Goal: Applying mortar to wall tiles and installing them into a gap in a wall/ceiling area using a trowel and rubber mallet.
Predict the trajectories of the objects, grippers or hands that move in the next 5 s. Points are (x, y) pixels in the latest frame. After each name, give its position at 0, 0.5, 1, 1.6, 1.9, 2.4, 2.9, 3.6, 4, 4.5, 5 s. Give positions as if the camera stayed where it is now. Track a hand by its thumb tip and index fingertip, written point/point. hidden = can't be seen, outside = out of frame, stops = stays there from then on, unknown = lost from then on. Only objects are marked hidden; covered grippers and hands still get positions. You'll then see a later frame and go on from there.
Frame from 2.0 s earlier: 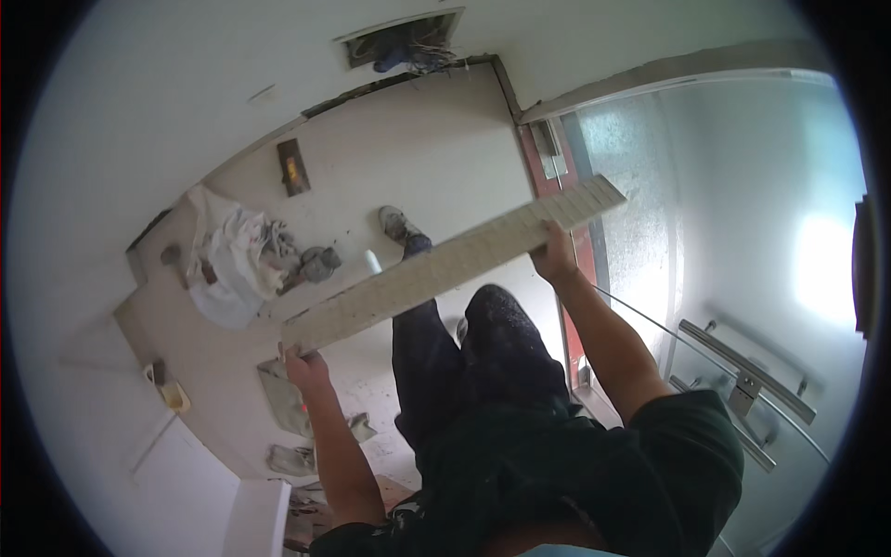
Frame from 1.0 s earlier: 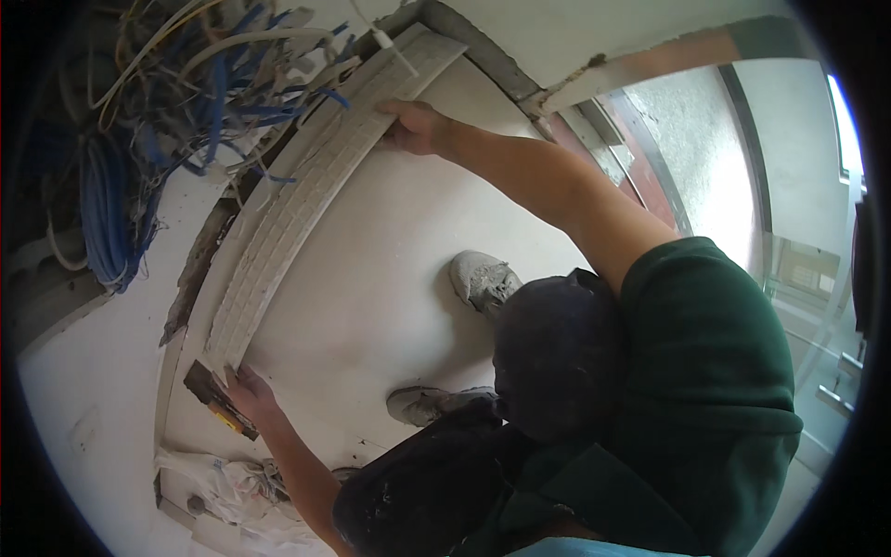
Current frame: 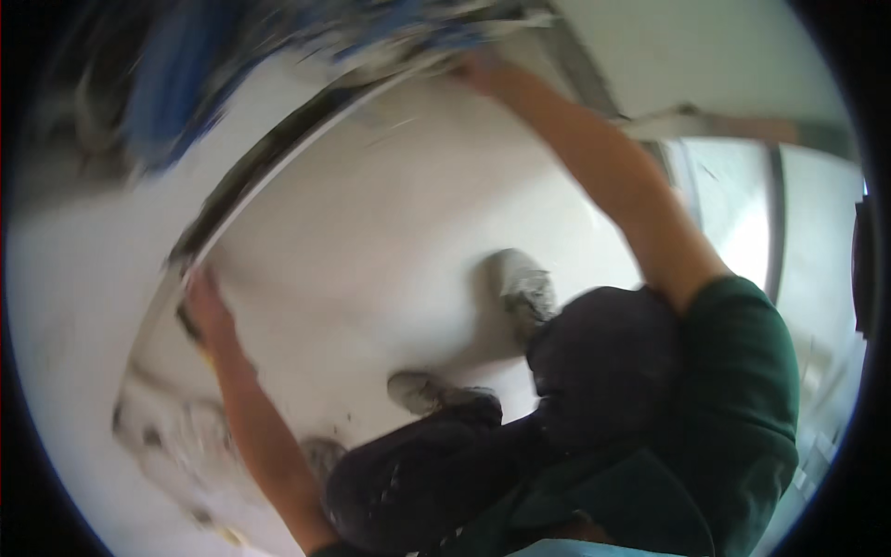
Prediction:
long beige skirting tile: (306, 139) (321, 106) (300, 135) (285, 142) (295, 134) (308, 125) (298, 140) (285, 149) (280, 151) (308, 156) (317, 172)
left hand: (195, 271)/(201, 264) (174, 253)/(184, 255) (205, 261)/(196, 255) (188, 233)/(199, 248) (184, 242)/(200, 239) (183, 249)/(193, 242) (194, 242)/(208, 237) (218, 219)/(216, 228) (215, 220)/(218, 227) (218, 232)/(228, 228) (252, 250)/(265, 243)
right hand: (450, 37)/(445, 42) (432, 38)/(430, 43) (459, 35)/(454, 31) (475, 22)/(469, 15) (464, 28)/(457, 22) (451, 39)/(444, 37) (466, 30)/(458, 29) (469, 14)/(477, 22) (485, 14)/(490, 26) (486, 23)/(485, 33) (488, 62)/(484, 77)

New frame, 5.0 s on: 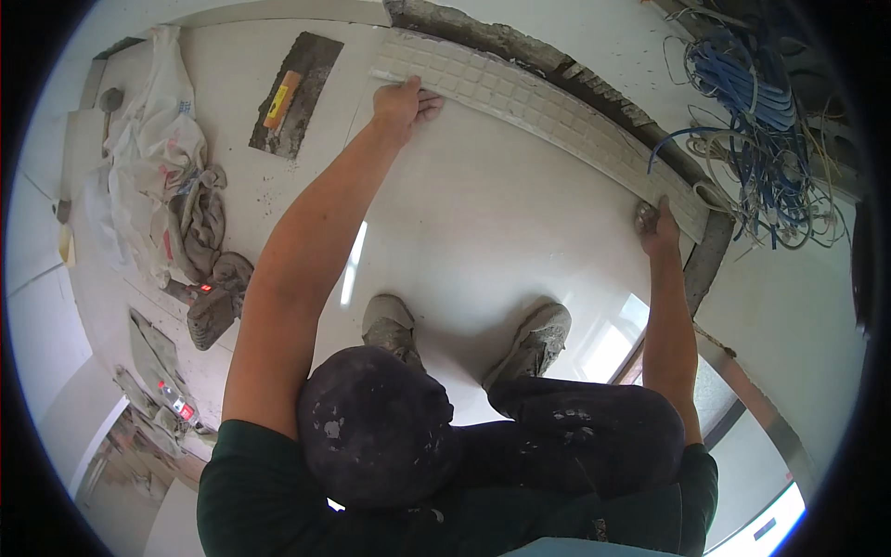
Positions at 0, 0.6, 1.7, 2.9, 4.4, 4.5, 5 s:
long beige skirting tile: (550, 114) (563, 120) (502, 121) (502, 121) hidden hidden hidden
left hand: (416, 78)/(425, 87) (449, 83)/(436, 34) outside/(342, 533) outside outside (226, 556)/(229, 554) (182, 535)/(185, 534)
right hand: (665, 198)/(652, 201) (655, 202)/(647, 215) (626, 492)/(608, 479) unknown

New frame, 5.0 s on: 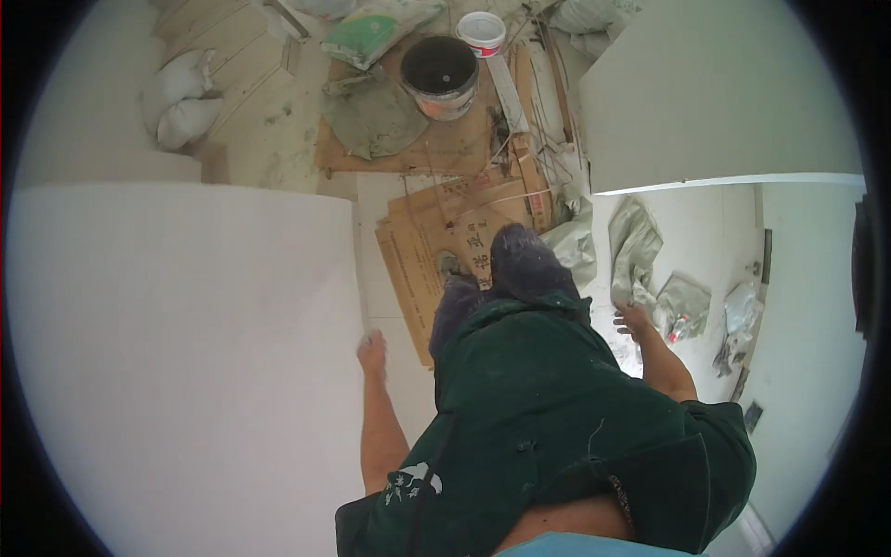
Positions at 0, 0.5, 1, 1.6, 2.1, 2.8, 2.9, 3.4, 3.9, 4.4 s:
left hand: (377, 332)/(381, 334) (332, 158)/(335, 164) (304, 77)/(304, 86) (298, 52)/(297, 60) (345, 17)/(346, 23) outside outside outside outside outside
right hand: (616, 303)/(617, 307) (547, 180)/(548, 192) (502, 152)/(496, 165) (444, 153)/(440, 159) (424, 147)/(419, 158) (431, 21)/(425, 29) (444, 9)/(437, 15) outside outside outside

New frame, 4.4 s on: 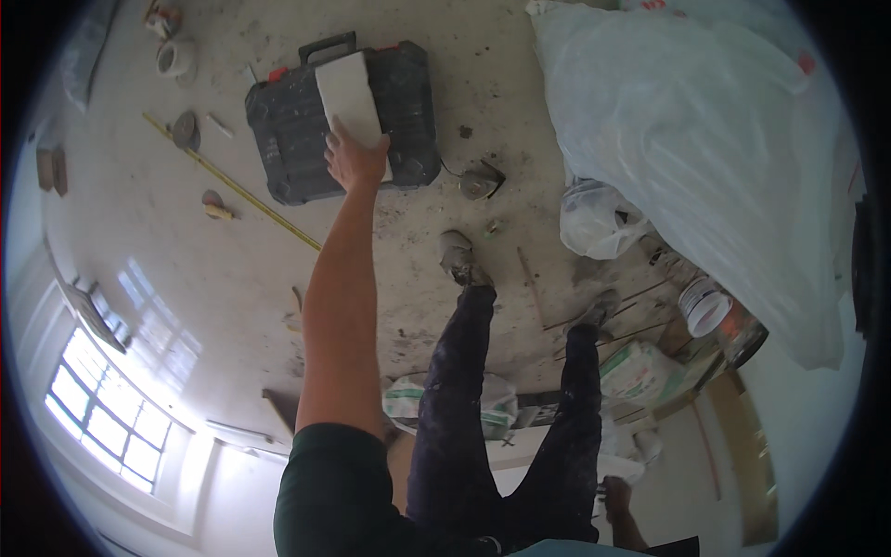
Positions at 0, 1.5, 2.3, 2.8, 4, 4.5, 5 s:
short beige tile piece: (354, 111) (698, 427) (672, 432) (656, 434) hidden (817, 293) (843, 307)
medium beige skirting tile: (738, 261) (738, 261) (737, 258) (775, 289) (805, 349) (811, 282) (836, 296)
mortar bucket: (738, 334) (738, 334) (738, 334) (738, 334) (738, 334) (737, 333) (765, 352)
left hand: (386, 143)/(332, 123) (722, 317)/(722, 300) (722, 266)/(736, 247) (778, 287)/(768, 278) (811, 356)/(808, 334) (817, 278)/(812, 280) (841, 289)/(837, 294)
right hand: (608, 479)/(603, 484) (697, 430)/(693, 424) (647, 431)/(636, 435) (658, 436)/(650, 438) (806, 353)/(802, 346) (751, 301)/(742, 308) (764, 365)/(762, 364)

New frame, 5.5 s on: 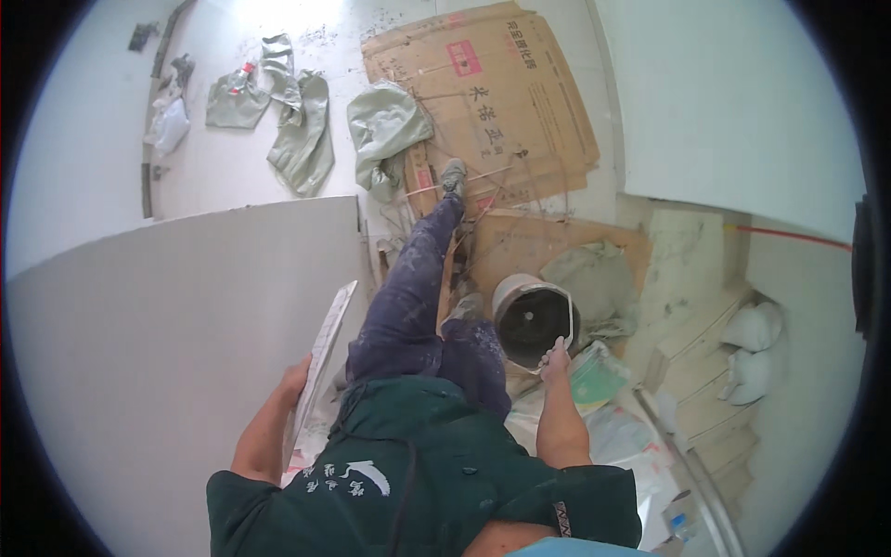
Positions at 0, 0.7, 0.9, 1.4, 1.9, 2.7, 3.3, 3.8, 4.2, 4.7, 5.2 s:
short beige tile piece: (311, 316) (307, 175) (309, 139) hidden hidden hidden hidden hidden hidden hidden (118, 129)
medium beige skirting tile: (320, 362) (297, 130) (264, 89) (172, 106) (114, 125) (150, 76) (144, 61) (156, 3) (143, 13) (140, 66) (100, 125)
mortar bucket: (533, 322) (581, 116) (521, 29) outside outside outside (175, 19) (159, 45) (171, 48) stops
left hand: (307, 351)/(316, 369) (315, 161)/(341, 188) (278, 120)/(305, 144) (187, 145)/(207, 163) (129, 171)/(141, 189) (159, 95)/(165, 101) (143, 67)/(152, 59) (142, 12)/outside (132, 22)/(142, 6) (138, 72)/(149, 64) (110, 139)/(115, 144)
right hand: (560, 336)/(553, 349) (598, 116)/(598, 126) (531, 30)/(536, 35) outside outside outside (167, 7)/(168, 6) (149, 38)/(150, 36) (159, 27)/(163, 23) (162, 44)/(166, 46) (140, 71)/(145, 68)

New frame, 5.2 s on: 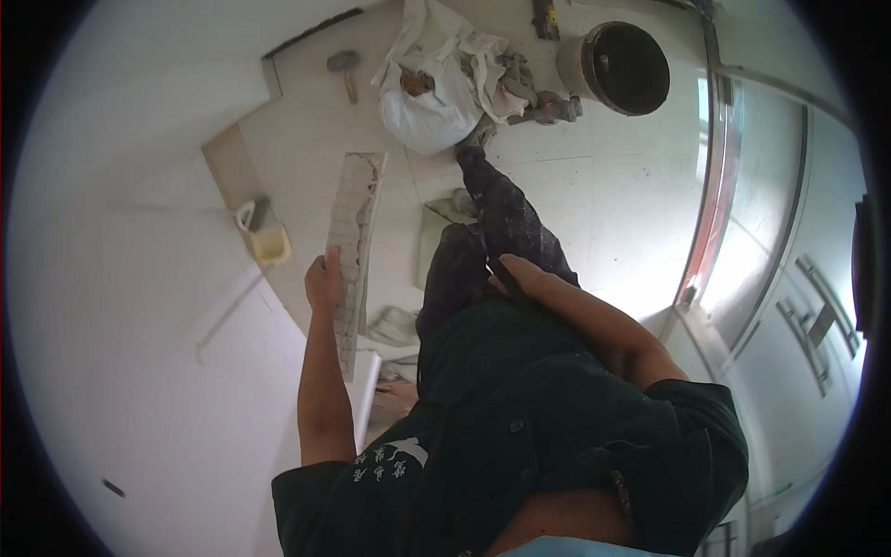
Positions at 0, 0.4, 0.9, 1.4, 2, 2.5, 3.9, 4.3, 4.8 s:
short beige tile piece: (361, 285) (369, 134) (426, 88) (425, 85) stops
medium beige skirting tile: (352, 258) (385, 101) (455, 73) (458, 70) (385, 32) (324, 39) (324, 34) (324, 27) (323, 27)
left hand: (335, 246)/(332, 264) (368, 97)/(350, 107) (445, 78)/(433, 62) (435, 89)/(437, 61) (371, 45)/(373, 38) (318, 43)/(321, 40) (302, 39)/(297, 40) (303, 36)/(290, 44) (303, 36)/(293, 49)
right hand: (495, 281)/(500, 281) (472, 227)/(474, 217) (475, 129)/(488, 117) (504, 59)/(509, 54) (437, 32)/(439, 28) (367, 30)/(372, 25) (361, 24)/(372, 15) (367, 11)/(375, 10) (367, 5)/(369, 11)

